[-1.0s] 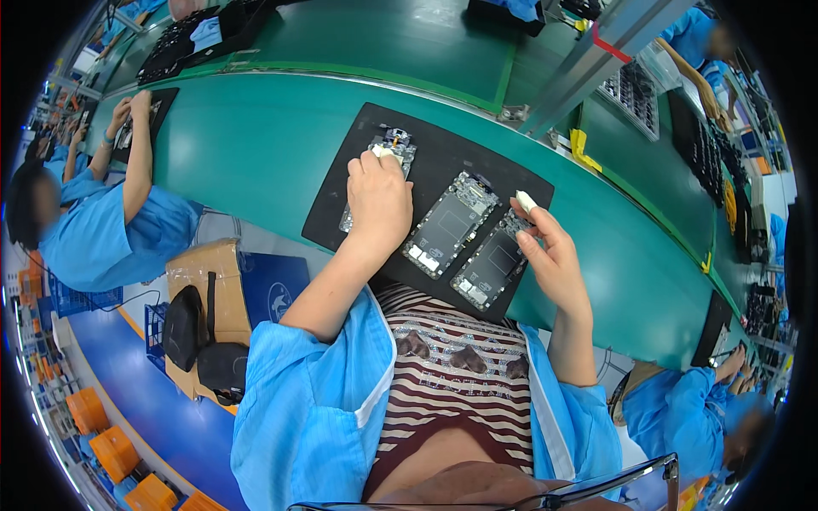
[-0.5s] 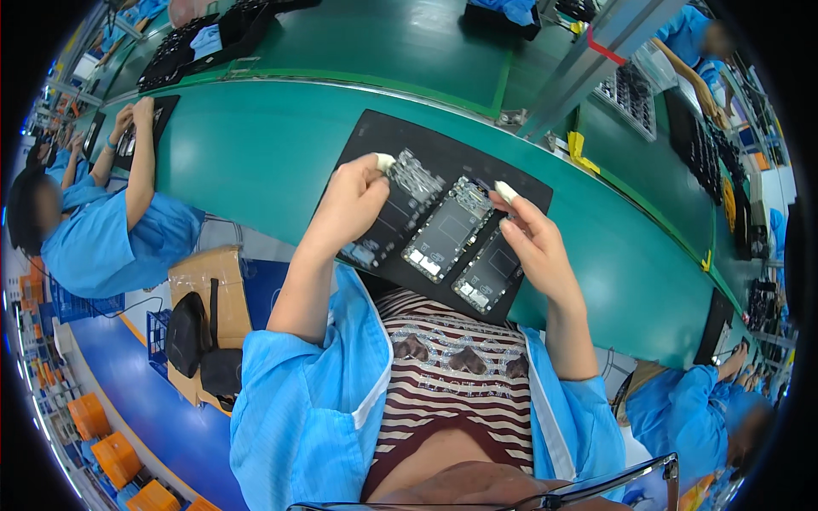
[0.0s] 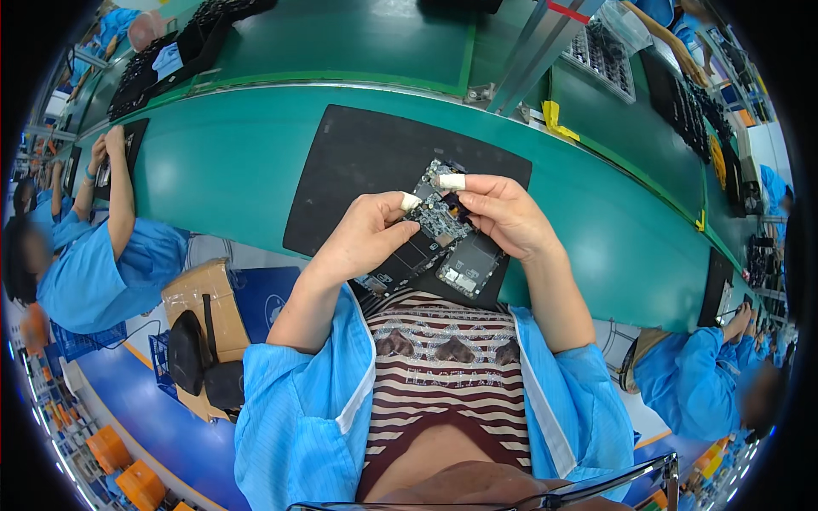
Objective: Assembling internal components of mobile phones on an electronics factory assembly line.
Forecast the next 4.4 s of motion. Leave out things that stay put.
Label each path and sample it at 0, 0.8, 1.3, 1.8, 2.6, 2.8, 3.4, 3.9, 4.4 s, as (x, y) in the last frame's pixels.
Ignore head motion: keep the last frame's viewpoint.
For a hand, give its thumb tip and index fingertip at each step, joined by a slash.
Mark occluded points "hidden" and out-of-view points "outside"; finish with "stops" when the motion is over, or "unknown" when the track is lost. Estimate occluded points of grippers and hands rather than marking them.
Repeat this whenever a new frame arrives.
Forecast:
open phone chassis with circuit board: (413, 234) (420, 234) (424, 231) (379, 209) (348, 191) (348, 191) (348, 191) (518, 218) (588, 262)
black work mat: (406, 204) (406, 204) (406, 204) (406, 204) (406, 204) (406, 204) (512, 232) (570, 247) (617, 267)
left hand: (417, 229)/(428, 218) (425, 222)/(427, 217) (419, 218)/(418, 217) (383, 176)/(390, 170) (308, 177)/(294, 157) (371, 186)/(367, 160) (456, 175)/(457, 164) (513, 186)/(510, 189) (531, 219)/(535, 231)
right hand: (462, 197)/(439, 183) (465, 198)/(452, 174) (460, 211)/(450, 213) (486, 184)/(471, 161) (510, 213)/(500, 195) (508, 223)/(504, 204) (558, 254)/(559, 243) (526, 279)/(530, 259) (556, 280)/(564, 259)

